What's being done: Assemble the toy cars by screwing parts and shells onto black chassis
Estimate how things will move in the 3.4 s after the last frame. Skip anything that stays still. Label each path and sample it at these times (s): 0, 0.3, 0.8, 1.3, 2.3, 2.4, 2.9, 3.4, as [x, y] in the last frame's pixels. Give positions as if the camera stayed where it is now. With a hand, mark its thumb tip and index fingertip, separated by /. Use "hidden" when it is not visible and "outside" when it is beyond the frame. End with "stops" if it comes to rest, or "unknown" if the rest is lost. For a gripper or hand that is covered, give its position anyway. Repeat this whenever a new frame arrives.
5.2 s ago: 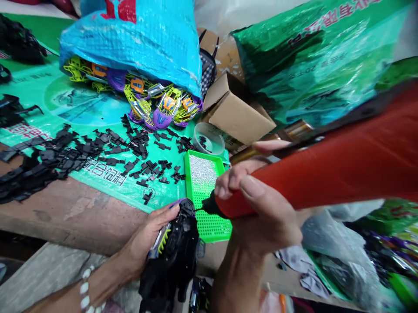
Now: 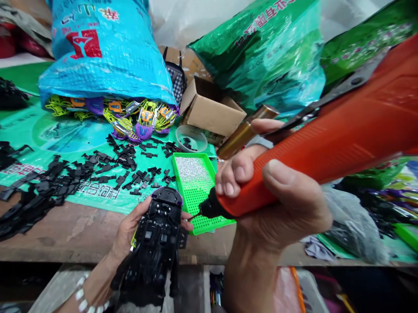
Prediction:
orange electric screwdriver: [327, 146] [329, 143] [321, 153] [314, 155] [315, 156] [315, 156] [307, 157] [304, 161]
left hand: [156, 199]/[183, 203] [158, 199]/[184, 206] [158, 203]/[182, 211] [161, 205]/[185, 211] [163, 206]/[186, 213] [164, 205]/[186, 213] [163, 206]/[185, 213] [164, 206]/[189, 215]
right hand: [271, 160]/[289, 118] [270, 167]/[274, 127] [264, 167]/[270, 124] [250, 166]/[262, 133] [256, 164]/[263, 132] [252, 159]/[263, 131] [241, 175]/[256, 135] [251, 176]/[259, 136]

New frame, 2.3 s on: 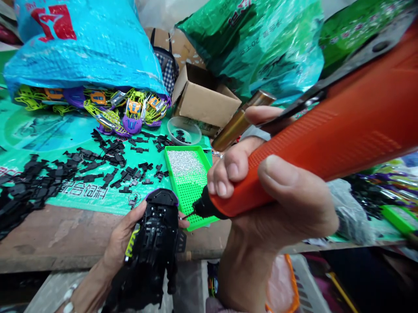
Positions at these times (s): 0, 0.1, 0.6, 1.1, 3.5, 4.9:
orange electric screwdriver: hidden hidden [313, 140] [309, 146] hidden [318, 153]
black toy car chassis with shell: [150, 250] [150, 250] [150, 251] [151, 252] [147, 218] hidden
left hand: [153, 204]/[178, 210] [154, 203]/[178, 210] [154, 204]/[177, 210] [153, 204]/[181, 212] [133, 200]/[141, 187] unknown
right hand: [249, 153]/[258, 112] [243, 147]/[257, 111] [232, 167]/[249, 118] [243, 168]/[252, 119] [162, 231]/[174, 162] [240, 166]/[247, 162]

